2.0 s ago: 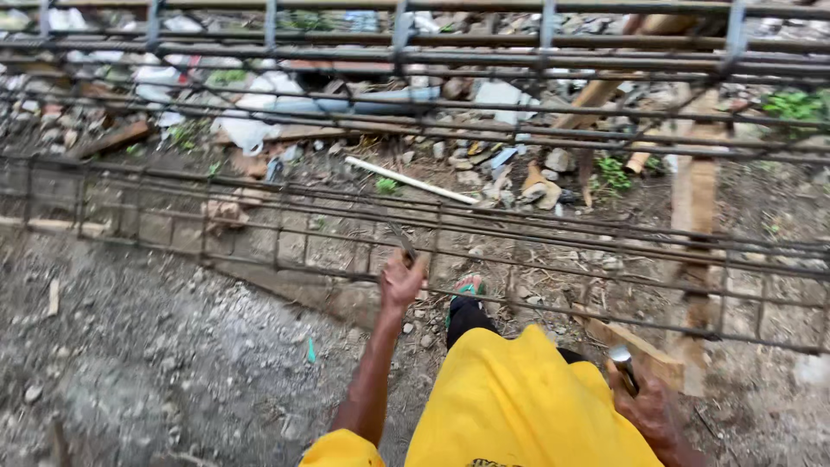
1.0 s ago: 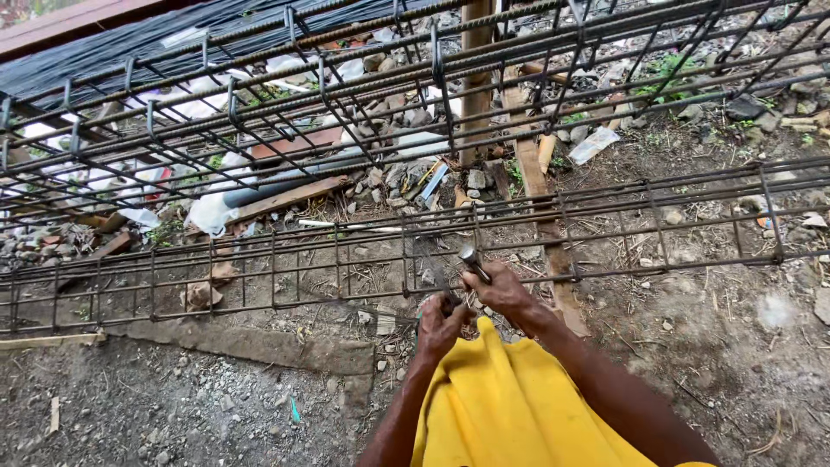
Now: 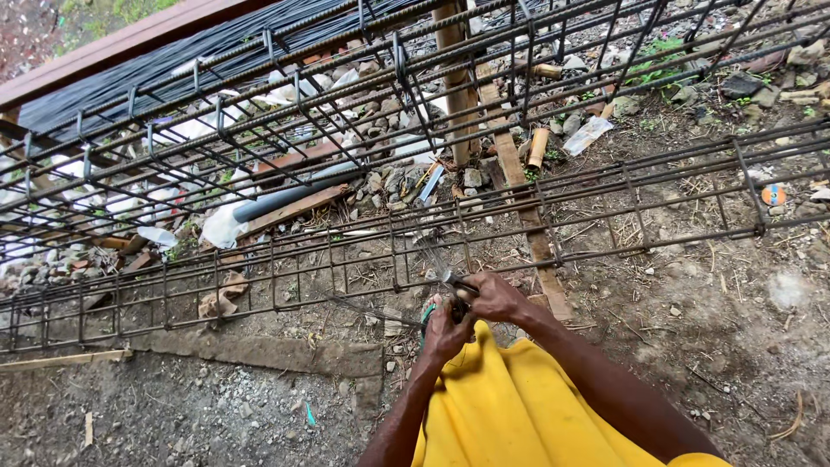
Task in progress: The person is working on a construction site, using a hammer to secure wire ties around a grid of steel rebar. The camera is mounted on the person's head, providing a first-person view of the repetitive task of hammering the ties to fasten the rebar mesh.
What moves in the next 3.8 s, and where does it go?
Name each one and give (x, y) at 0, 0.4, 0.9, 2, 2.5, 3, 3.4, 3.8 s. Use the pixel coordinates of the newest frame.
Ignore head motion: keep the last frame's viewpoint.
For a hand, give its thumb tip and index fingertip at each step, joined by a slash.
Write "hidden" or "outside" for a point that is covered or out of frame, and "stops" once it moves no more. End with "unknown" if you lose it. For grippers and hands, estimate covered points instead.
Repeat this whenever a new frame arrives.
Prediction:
red-handled steel pincers: (462, 285) (580, 294) (638, 342) (578, 276) (628, 290) (629, 307) (644, 301) (591, 272)
bundle of black tie wire: (441, 276) (223, 288) (333, 244) (444, 213) (465, 209) (457, 209) stops
left hand: (477, 313)/(472, 314) (217, 293)/(228, 295) (329, 228)/(334, 236) (494, 253)/(483, 249) (519, 247)/(513, 238) (577, 254)/(574, 240) (581, 244)/(562, 214) (554, 237)/(559, 232)
right hand: (458, 296)/(457, 300) (556, 300)/(554, 310) (613, 338)/(608, 351) (557, 275)/(560, 293) (607, 288)/(611, 303) (628, 307)/(605, 298) (630, 301)/(620, 304) (576, 274)/(578, 283)

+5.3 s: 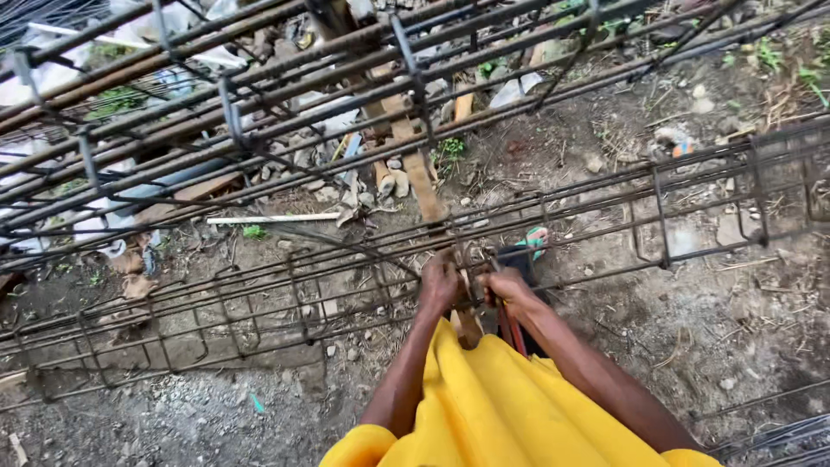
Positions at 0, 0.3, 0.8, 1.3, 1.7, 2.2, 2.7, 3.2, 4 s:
red-handled steel pincers: (501, 296) (500, 292) (494, 279) (486, 281) (502, 288) (498, 279) (497, 274) stops
left hand: (450, 266)/(454, 256) (455, 272)/(460, 251) (448, 263)/(448, 262) (453, 261)/(454, 263) (463, 276)/(463, 270) (480, 272)/(476, 265) (472, 269)/(467, 260) (462, 263)/(459, 261) (458, 258)/(457, 257)
right hand: (481, 282)/(483, 280) (480, 284)/(483, 281) (482, 286)/(482, 286) (475, 292)/(474, 296) (483, 284)/(485, 290) (489, 289)/(486, 289) (486, 288)/(487, 286) (483, 287)/(487, 289) (483, 283)/(482, 282)

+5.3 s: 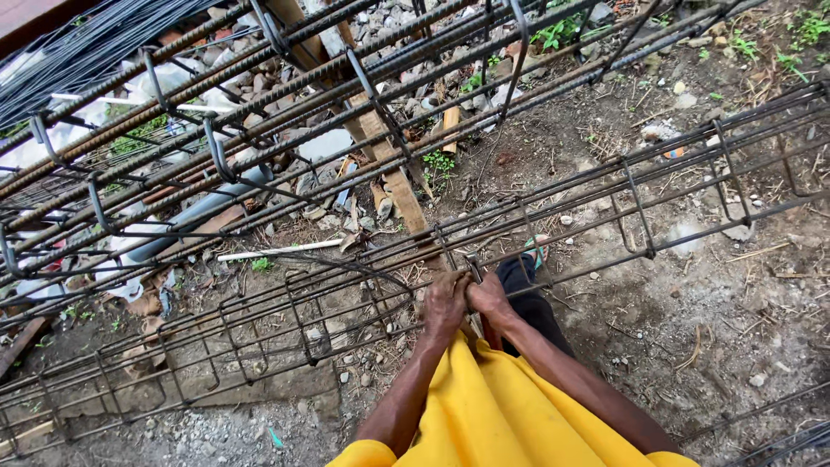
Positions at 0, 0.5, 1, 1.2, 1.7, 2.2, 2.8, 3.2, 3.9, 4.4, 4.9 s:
left hand: (464, 278)/(465, 277) (463, 267)/(452, 269) (454, 268)/(455, 266) (451, 270)/(456, 265) (453, 275)/(461, 270) (449, 283)/(450, 274) (447, 286)/(457, 274) (446, 285)/(459, 262) (455, 278)/(457, 264) stops
right hand: (467, 285)/(463, 286) (472, 284)/(480, 288) (476, 283)/(479, 290) (473, 283)/(477, 290) (474, 284)/(476, 286) (471, 280)/(475, 288) (471, 282)/(472, 288) (470, 281)/(470, 287) (469, 278)/(473, 289) (466, 275)/(475, 298) (460, 295)/(470, 298)

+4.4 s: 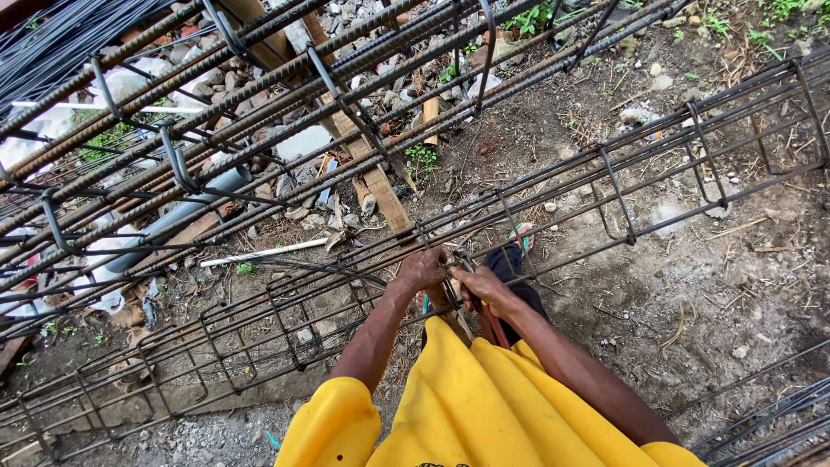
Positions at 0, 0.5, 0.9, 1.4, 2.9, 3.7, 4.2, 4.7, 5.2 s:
red-handled steel pincers: (479, 293) (472, 298) (470, 296) (473, 299) (470, 279) (463, 286) (460, 282) (424, 253) (447, 281)
left hand: (443, 272)/(444, 265) (440, 269)/(446, 262) (441, 278)/(448, 264) (446, 292)/(440, 292) (436, 276)/(436, 275) (437, 264)/(440, 285) (421, 281)/(434, 273) (444, 290)/(445, 273) (446, 293)/(448, 274)
right hand: (452, 271)/(462, 294) (447, 291)/(457, 293) (449, 288)/(454, 292) (449, 292)/(455, 295) (452, 281)/(451, 281) (450, 288)/(449, 289) (449, 294)/(448, 289) (429, 269)/(433, 268) (440, 290)/(440, 289)

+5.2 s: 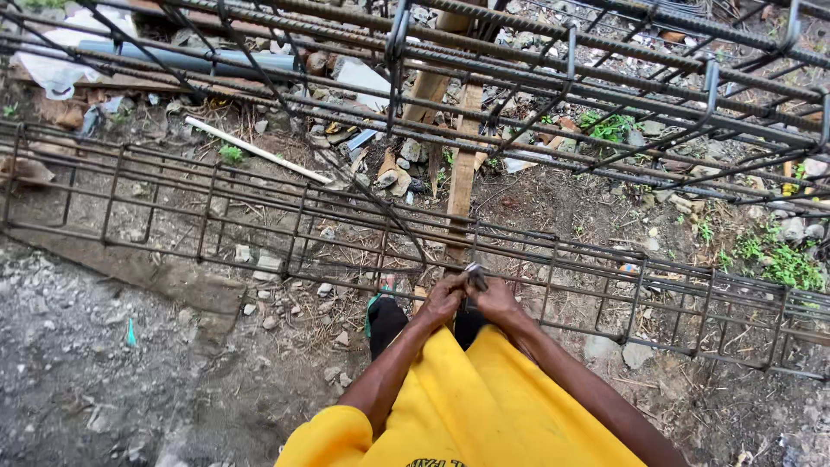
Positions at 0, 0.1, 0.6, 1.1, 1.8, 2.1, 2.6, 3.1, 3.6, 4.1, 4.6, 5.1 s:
red-handled steel pincers: (480, 282) (489, 289) (522, 287) (513, 275) (520, 280) (537, 298) (537, 284) (537, 308) (544, 282) (533, 273) (539, 261) (532, 257)
left hand: (463, 292)/(473, 278) (464, 292)/(473, 272) (476, 298)/(478, 280) (500, 314)/(495, 317) (489, 311)/(494, 301) (500, 289)/(508, 272) (510, 288)/(519, 274) (518, 301)/(534, 283) (527, 288)/(537, 269) (517, 275)/(522, 248) (518, 266)/(527, 246) (515, 267)/(524, 243)
right hand: (471, 285)/(467, 284) (460, 282)/(471, 297) (510, 291)/(509, 268) (531, 294)/(507, 265) (522, 293)/(529, 292) (519, 298)/(532, 309) (547, 293)/(539, 262) (530, 320)/(545, 330) (558, 301)/(550, 261) (539, 276)/(535, 247) (539, 274)/(558, 268) (544, 261)/(538, 231)

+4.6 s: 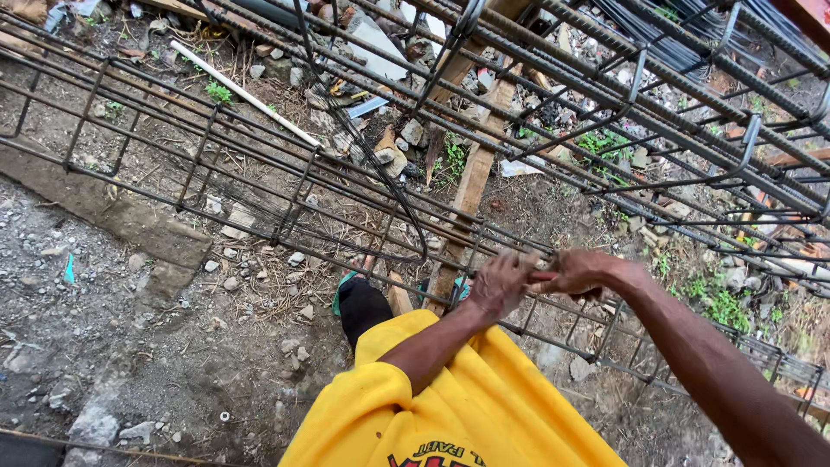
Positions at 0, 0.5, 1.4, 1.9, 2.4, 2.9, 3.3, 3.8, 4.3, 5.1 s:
red-handled steel pincers: (541, 278) (534, 273) (536, 254) (539, 315) (529, 312) (522, 308) (524, 304) (526, 292) (522, 304) (533, 329)
left hand: (518, 279)/(532, 261) (514, 279)/(528, 256) (529, 267)/(523, 248) (530, 304)/(533, 289) (495, 307)/(505, 296) (479, 275)/(483, 272) (476, 267)/(480, 265) (484, 264)/(487, 265) (488, 272)/(491, 270) (517, 317)/(526, 309)
right hand: (539, 291)/(556, 288) (545, 279)/(547, 248) (548, 242)/(541, 235) (537, 332)/(549, 339) (539, 334)/(540, 315) (536, 331)/(543, 336) (544, 328)/(551, 329) (550, 322)/(559, 320) (541, 329)/(549, 313) (524, 330)/(532, 343)

